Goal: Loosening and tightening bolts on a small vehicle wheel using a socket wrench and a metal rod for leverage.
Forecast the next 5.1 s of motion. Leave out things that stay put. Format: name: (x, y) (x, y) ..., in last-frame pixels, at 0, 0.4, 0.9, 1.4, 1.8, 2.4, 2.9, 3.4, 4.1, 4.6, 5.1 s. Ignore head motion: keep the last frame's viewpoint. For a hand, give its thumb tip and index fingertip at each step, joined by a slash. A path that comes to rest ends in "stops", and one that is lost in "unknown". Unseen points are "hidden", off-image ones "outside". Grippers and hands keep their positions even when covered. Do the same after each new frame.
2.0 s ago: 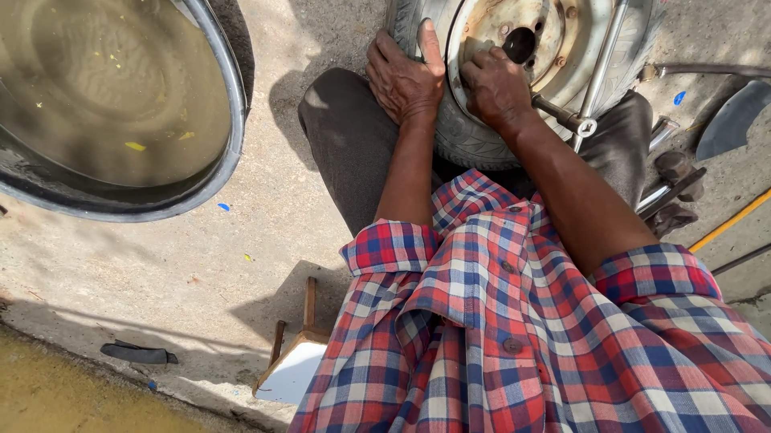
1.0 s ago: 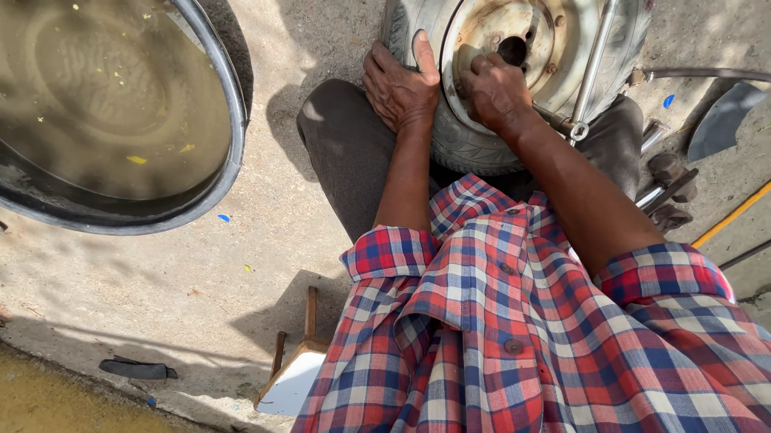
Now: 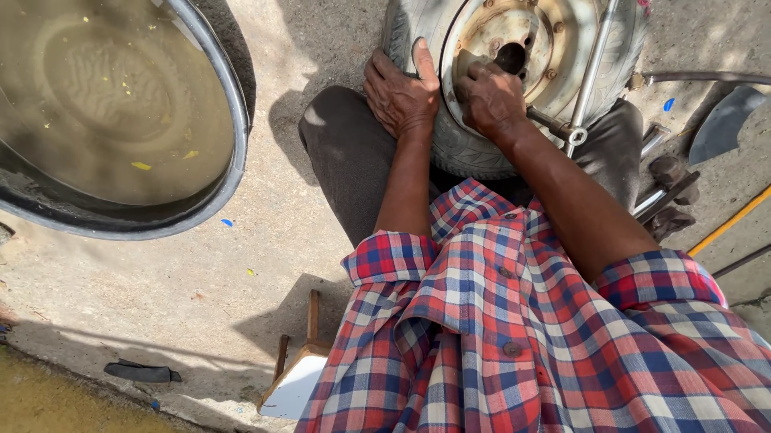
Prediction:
T-handle socket wrench: (577, 136) (577, 136) (577, 136) (577, 136) (582, 142) (587, 144) (606, 144) (604, 125) (542, 113) (537, 175) (629, 153)
left hand: (424, 48)/(378, 48) (423, 45)/(376, 45) (421, 44)/(373, 44) (426, 66)/(374, 39) (546, 194)/(529, 159) (534, 185)/(525, 154) (563, 190)/(531, 157) (487, 200)/(464, 166) (346, 222)/(345, 216) (351, 218)/(341, 209) (353, 217)/(345, 209)
right hand: (465, 96)/(455, 82) (464, 98)/(457, 82) (477, 85)/(469, 77) (592, 144)/(560, 117) (600, 100)/(582, 76) (599, 107)/(615, 53) (612, 127)/(668, 32) (561, 113)/(572, 86) (498, 88)/(531, 40) (529, 153)/(507, 118) (605, 115)/(592, 81)

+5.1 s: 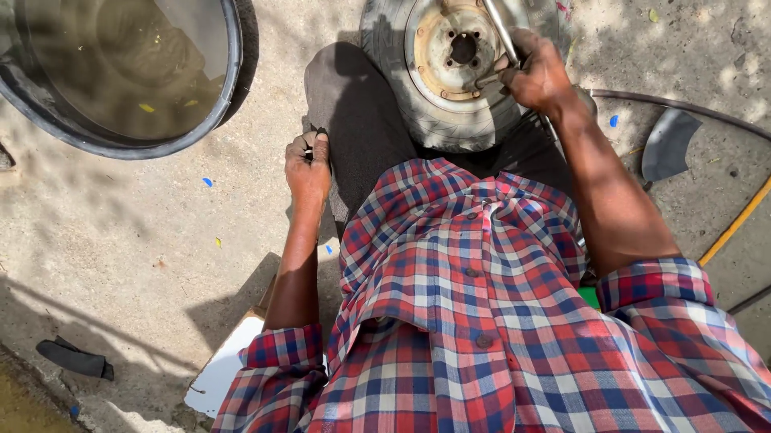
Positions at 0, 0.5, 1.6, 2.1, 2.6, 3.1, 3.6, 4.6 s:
T-handle socket wrench: (518, 66) (472, 58) (470, 69) (476, 50) (475, 53) (454, 70) (451, 83) (459, 64)
left hand: (324, 138)/(320, 139) (318, 152)/(320, 156) (310, 181)/(303, 177) (457, 122)/(433, 103) (453, 104)/(446, 81) (403, 43)/(396, 47) (438, 17)/(442, 29) (342, 12)/(355, 43)
right hand: (511, 65)/(501, 45) (471, 57)/(464, 41) (474, 78)/(454, 61) (462, 45)/(454, 47) (487, 30)/(492, 7) (516, 106)/(513, 106) (444, 157)/(456, 170) (491, 78)/(500, 80)

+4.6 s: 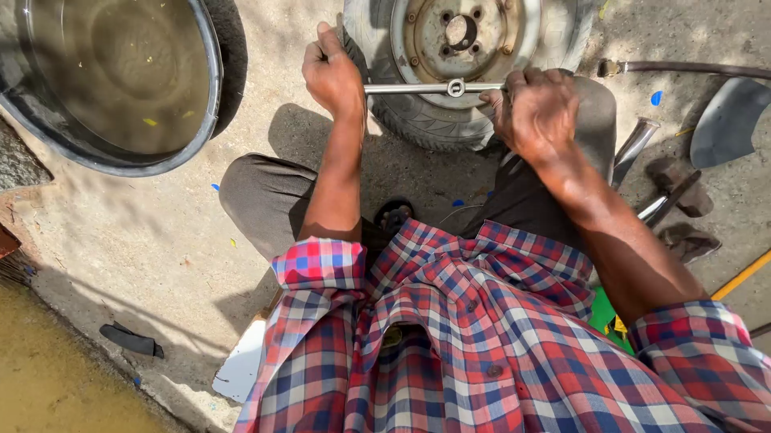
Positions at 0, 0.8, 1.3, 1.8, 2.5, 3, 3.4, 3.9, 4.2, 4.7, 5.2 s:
T-handle socket wrench: (455, 88) (459, 113) (449, 104) (453, 104) (438, 104) (449, 91) (443, 108) (458, 136) (465, 123) (465, 113) (450, 105)
left hand: (319, 29)/(340, 58) outside/(489, 13) (455, 135)/(415, 98) (409, 126)/(422, 91) (387, 65)/(374, 89) (372, 40)/(370, 64) (359, 24)/(363, 54) (424, 22)/(412, 28) outside (510, 6)/outside (390, 54)/(382, 37)
right hand: (503, 86)/(515, 86) (419, 146)/(419, 159) (486, 72)/(489, 26) (506, 70)/(523, 40) (484, 99)/(508, 85) (495, 97)/(518, 96) (488, 147)/(496, 131) (472, 172)/(487, 173) (461, 163)/(472, 176) (447, 151)/(452, 174) (441, 122)/(446, 90)

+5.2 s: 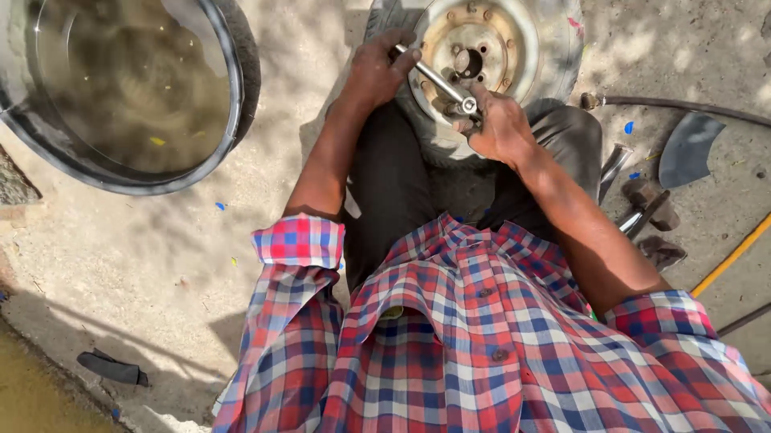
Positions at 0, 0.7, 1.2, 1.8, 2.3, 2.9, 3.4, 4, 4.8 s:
T-handle socket wrench: (469, 106) (501, 14) (490, 99) (471, 111) (480, 95) (477, 99) (545, 89) outside (472, 38)
left hand: (416, 54)/(408, 39) (408, 2)/(409, 12) (420, 40)/(421, 33) (436, 13)/(432, 11) (356, 45)/(345, 33) (350, 51)/(339, 39) (359, 58)/(347, 46) (363, 60)/(351, 50) (484, 76)/(475, 65)
right hand: (460, 121)/(465, 92) (489, 27)/(490, 2) (482, 108)/(487, 100) (461, 110)/(473, 107) (462, 109)/(469, 104) (474, 104)/(474, 103) (540, 95)/(534, 89) (502, 11)/(504, 11) outside

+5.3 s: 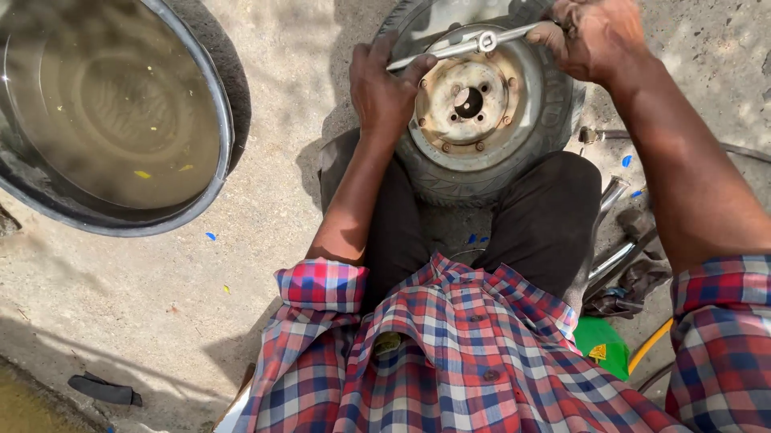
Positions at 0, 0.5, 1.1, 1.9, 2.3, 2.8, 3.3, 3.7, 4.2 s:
T-handle socket wrench: (487, 42) (483, 49) (474, 30) (476, 35) (484, 16) (477, 26) (472, 47) (478, 26) (478, 44)
left hand: (438, 55)/(400, 35) outside (454, 68)/(460, 7) unknown
right hand: (534, 33)/(558, 44) (458, 91)/(436, 99) (532, 30)/outside (473, 102)/(459, 118) (523, 24)/outside (525, 55)/(543, 64) (494, 77)/(481, 88) (491, 6)/outside (503, 34)/outside

